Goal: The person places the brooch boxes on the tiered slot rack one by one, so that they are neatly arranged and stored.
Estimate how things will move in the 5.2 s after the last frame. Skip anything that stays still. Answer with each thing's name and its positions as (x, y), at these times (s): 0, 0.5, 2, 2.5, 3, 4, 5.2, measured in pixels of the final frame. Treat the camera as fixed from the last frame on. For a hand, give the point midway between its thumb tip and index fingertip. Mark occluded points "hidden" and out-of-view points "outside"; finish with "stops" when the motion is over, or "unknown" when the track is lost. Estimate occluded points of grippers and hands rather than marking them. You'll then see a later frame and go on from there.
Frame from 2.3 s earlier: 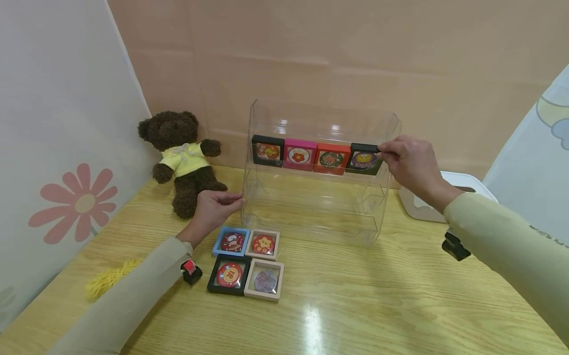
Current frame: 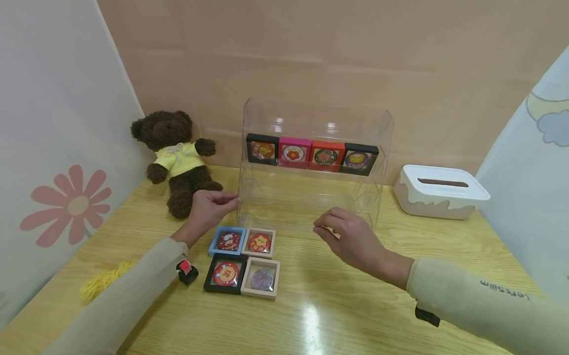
beige box with purple brooch: (261, 277) (261, 277) (265, 282) (273, 287) (285, 292) (310, 256) (308, 203)
right hand: (319, 232) (293, 272) (279, 284) (287, 290) (301, 288) (330, 254) (328, 202)

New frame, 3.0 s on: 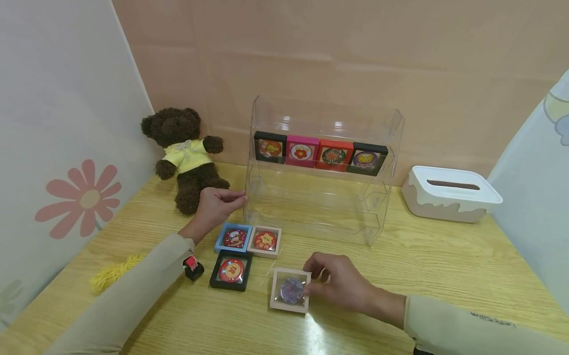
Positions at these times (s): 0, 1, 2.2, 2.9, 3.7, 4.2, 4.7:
beige box with purple brooch: (291, 291) (316, 256) (316, 202) (302, 180) (279, 177) (272, 178) (268, 180)
right hand: (307, 287) (337, 254) (335, 201) (320, 179) (295, 176) (286, 175) (282, 176)

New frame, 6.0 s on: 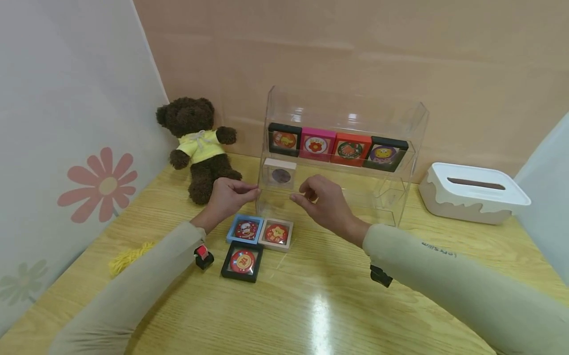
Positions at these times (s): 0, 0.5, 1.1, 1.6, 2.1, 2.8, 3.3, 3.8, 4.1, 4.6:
beige box with red star brooch: (276, 234) (276, 234) (276, 233) (276, 233) (277, 236) (278, 236) (279, 237) (281, 237) (285, 237) (292, 233)
right hand: (300, 199) (298, 235) (291, 242) (288, 237) (290, 237) (290, 237) (289, 239) (295, 234) (300, 233) (308, 229)

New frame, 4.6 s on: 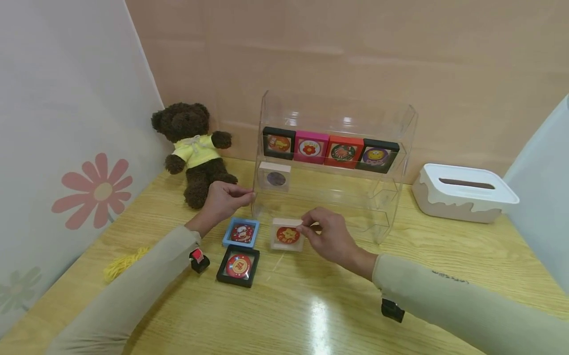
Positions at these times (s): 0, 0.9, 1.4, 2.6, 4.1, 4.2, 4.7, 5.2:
beige box with red star brooch: (287, 235) (307, 207) (313, 187) (307, 178) stops
right hand: (303, 231) (324, 202) (332, 185) (323, 176) (279, 246) (272, 254) (256, 261) (251, 268)

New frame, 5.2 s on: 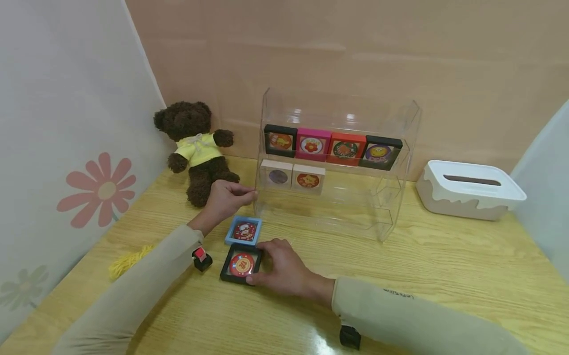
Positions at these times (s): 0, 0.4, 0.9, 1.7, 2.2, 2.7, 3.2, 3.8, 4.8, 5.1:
black box with red and gold brooch: (242, 264) (249, 271) (265, 274) (294, 266) (313, 252) (328, 229) (342, 204) (349, 185) (341, 179) (340, 181)
right hand: (254, 266) (261, 273) (278, 274) (310, 264) (332, 251) (348, 228) (364, 201) (372, 182) (362, 175) (360, 177)

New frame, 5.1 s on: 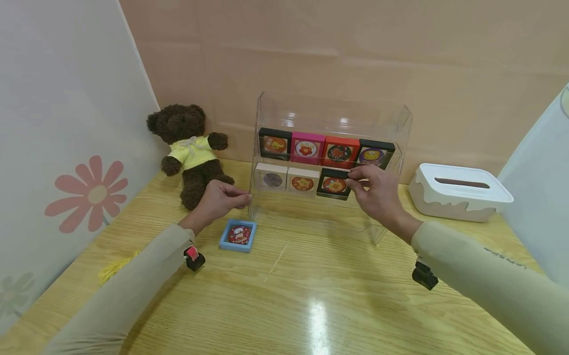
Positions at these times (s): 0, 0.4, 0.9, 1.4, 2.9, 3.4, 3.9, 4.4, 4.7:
blue box with red brooch: (238, 236) (238, 236) (238, 236) (238, 236) (238, 236) (237, 235) (239, 238) (245, 248) (248, 253)
right hand: (354, 180) (352, 184) (352, 181) (338, 201) (260, 239) (253, 234) (253, 235) (256, 248) (260, 251)

